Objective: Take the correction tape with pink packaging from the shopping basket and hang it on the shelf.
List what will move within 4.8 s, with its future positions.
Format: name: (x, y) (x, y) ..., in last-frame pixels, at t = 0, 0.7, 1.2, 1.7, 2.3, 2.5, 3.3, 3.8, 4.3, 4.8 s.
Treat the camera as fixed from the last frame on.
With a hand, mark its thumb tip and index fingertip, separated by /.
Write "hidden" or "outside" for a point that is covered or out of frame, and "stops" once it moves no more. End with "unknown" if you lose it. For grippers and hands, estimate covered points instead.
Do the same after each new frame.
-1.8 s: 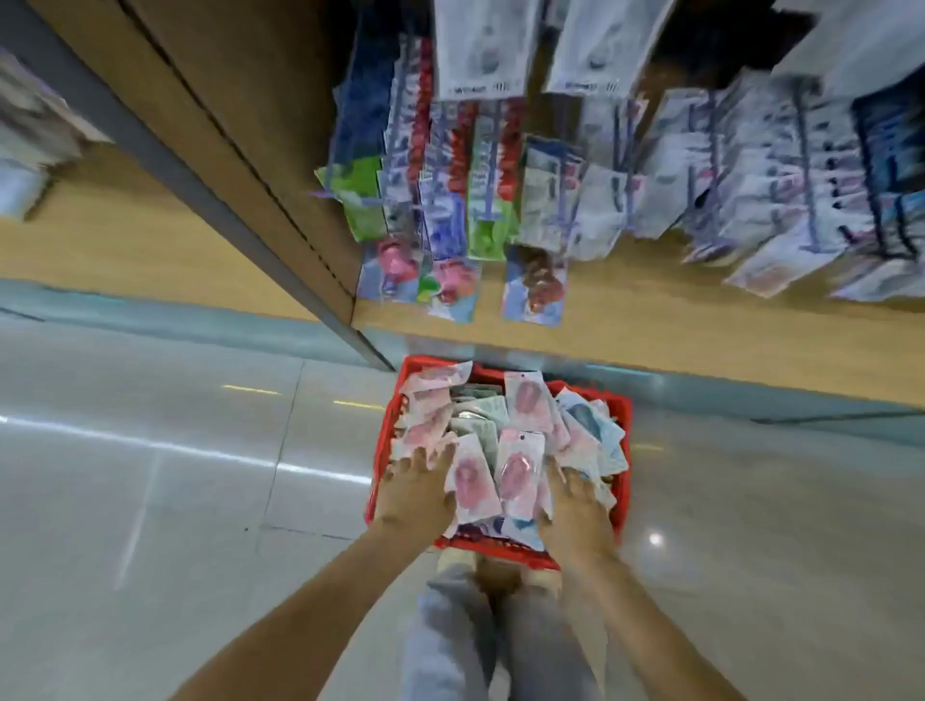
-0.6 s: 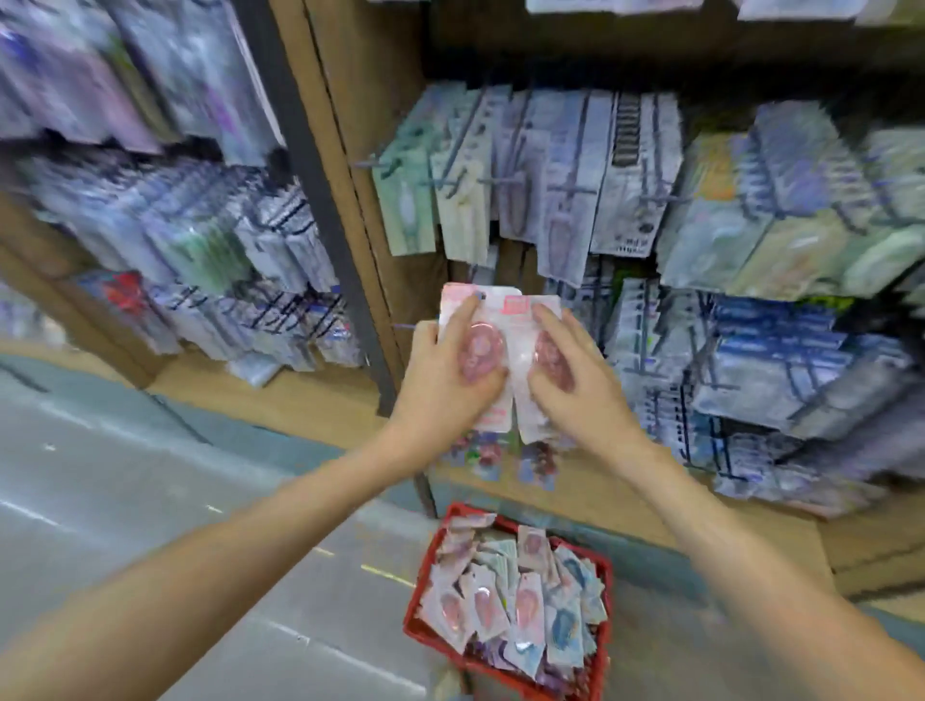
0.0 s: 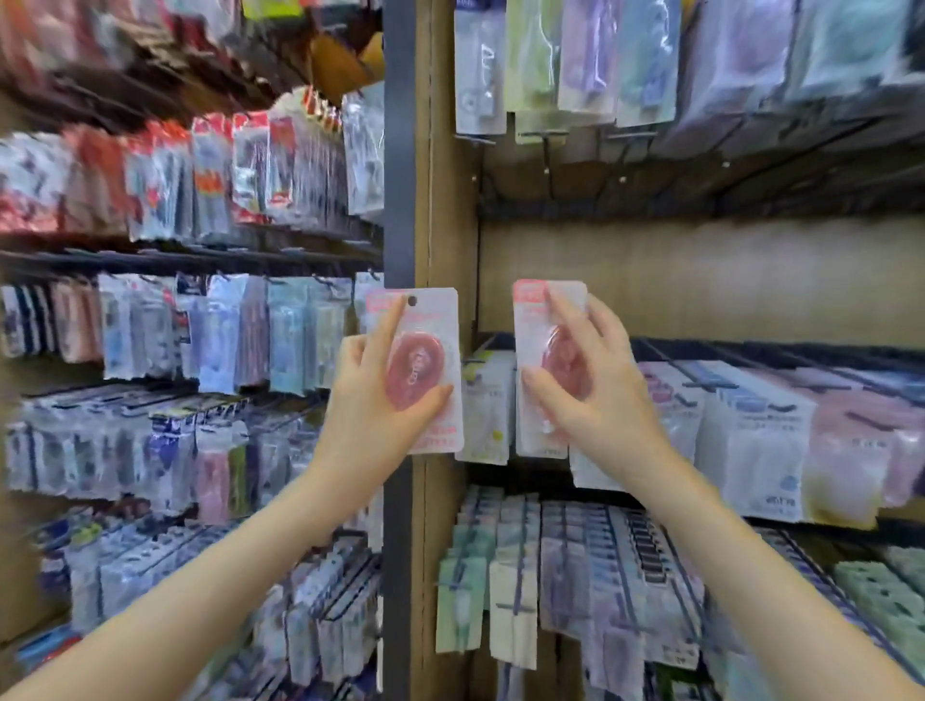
pink correction tape pack: (551, 367) (470, 228) (478, 242) (486, 251) (463, 250) (452, 249) hidden hidden hidden hidden
pink correction tape pack: (415, 370) (347, 246) (341, 244) (312, 259) (480, 235) (494, 237) (489, 247) (482, 253) stops
left hand: (446, 385)/(404, 291) (371, 250)/(298, 179) (364, 249)/(293, 174) (338, 266)/(257, 186) (499, 280)/(435, 176) (447, 272)/(434, 196) (424, 276)/(410, 217) (430, 301)/(423, 250) outside outside
right hand: (527, 366)/(549, 285) (451, 225)/(470, 168) (455, 239)/(485, 184) (478, 256)/(499, 217) (449, 238)/(509, 162) (461, 230)/(498, 161) (462, 258)/(490, 197) (472, 291)/(489, 242) outside outside

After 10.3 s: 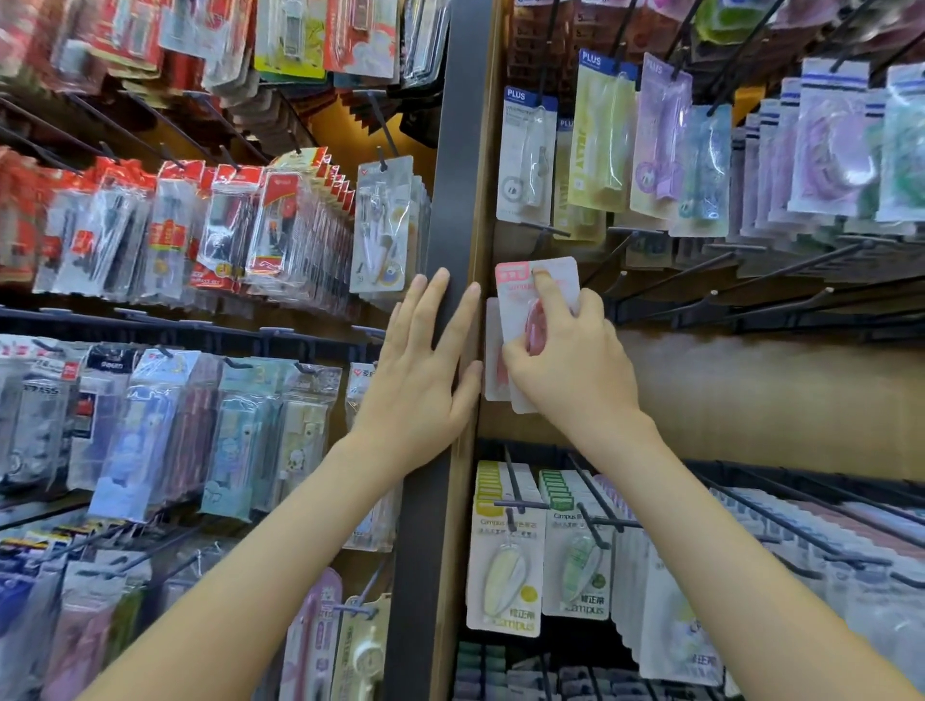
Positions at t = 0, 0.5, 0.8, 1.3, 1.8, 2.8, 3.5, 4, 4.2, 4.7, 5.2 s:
pink correction tape pack: (538, 331) (522, 346) (514, 347) (496, 352) stops
pink correction tape pack: hidden hidden hidden hidden outside hidden outside (564, 351) (538, 323) (542, 338) (545, 332)
pink correction tape pack: hidden hidden hidden hidden hidden hidden outside (421, 346) (397, 321) (406, 334) (402, 343)
left hand: (476, 357)/(470, 284) (459, 350)/(465, 293) (444, 373)/(438, 311) outside unknown
right hand: (514, 326)/(544, 258) (500, 336)/(525, 288) (502, 360)/(527, 309) outside unknown

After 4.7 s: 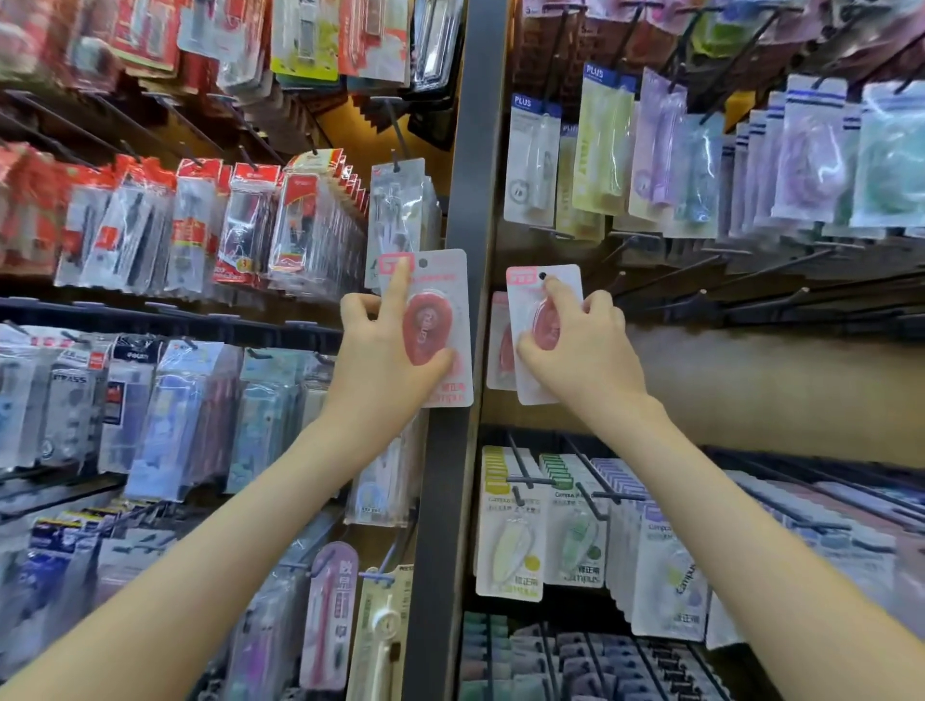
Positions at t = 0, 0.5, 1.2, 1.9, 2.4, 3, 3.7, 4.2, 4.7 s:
pink correction tape pack: (546, 331) (549, 326) (549, 332) (535, 333) (516, 342) (501, 345) (501, 345) (501, 345) hidden
pink correction tape pack: (426, 328) (421, 336) (424, 341) (403, 345) (425, 338) (570, 327) (550, 322) (531, 334) (517, 340)
left hand: (449, 346)/(401, 252) (444, 352)/(393, 261) (448, 356)/(397, 266) (426, 361)/(372, 275) (449, 367)/(398, 260) (544, 367)/(529, 263) (480, 365)/(473, 291) (474, 354)/(469, 297) (475, 381)/(471, 325)
right hand: (523, 322)/(548, 266) (527, 318)/(552, 268) (525, 328)/(555, 271) (510, 326)/(540, 284) (516, 303)/(530, 277) (534, 330)/(591, 251) (513, 309)/(560, 256) (496, 323)/(540, 277) (507, 368)/(535, 304)

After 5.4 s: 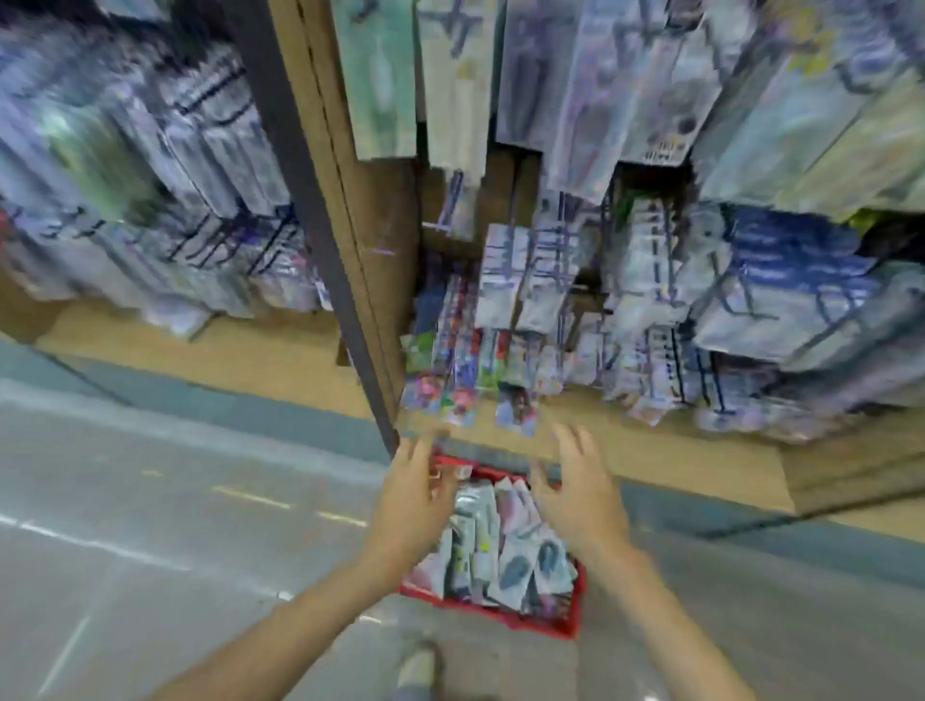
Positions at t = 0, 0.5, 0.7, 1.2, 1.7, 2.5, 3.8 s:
pink correction tape pack: (512, 506) (512, 506) (506, 501) (527, 511) (519, 408) hidden hidden
pink correction tape pack: hidden (415, 560) (418, 560) (445, 561) (438, 399) hidden hidden
left hand: (449, 464)/(452, 437) (440, 578)/(432, 577) (440, 559)/(407, 566) (473, 578)/(439, 552) (486, 441)/(440, 367) unknown
right hand: (530, 453)/(542, 407) (514, 532)/(521, 505) (504, 506)/(512, 488) (525, 531)/(535, 502) (499, 448)/(514, 360) unknown

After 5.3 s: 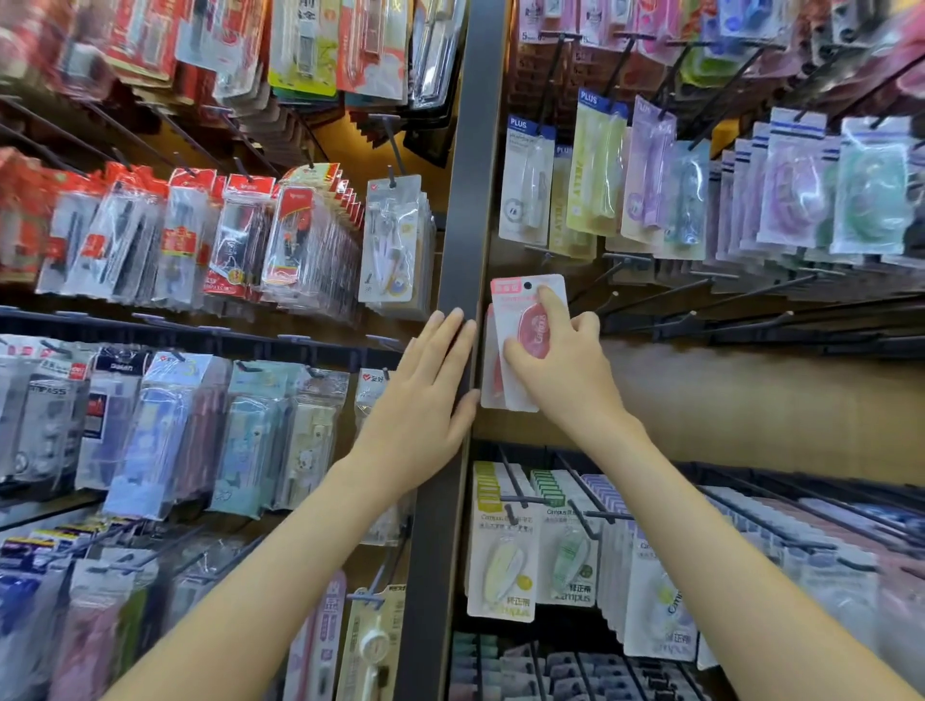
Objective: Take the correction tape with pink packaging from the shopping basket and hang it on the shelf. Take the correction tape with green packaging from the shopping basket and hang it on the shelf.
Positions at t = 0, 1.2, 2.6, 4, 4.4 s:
pink correction tape pack: (530, 338) (514, 348) stops
green correction tape packs: hidden hidden hidden outside (587, 469)
green correction tape pack: hidden hidden hidden outside (756, 470)
left hand: (474, 384)/(467, 319) outside/(560, 670) unknown
right hand: (511, 330)/(542, 276) outside/(620, 635) unknown

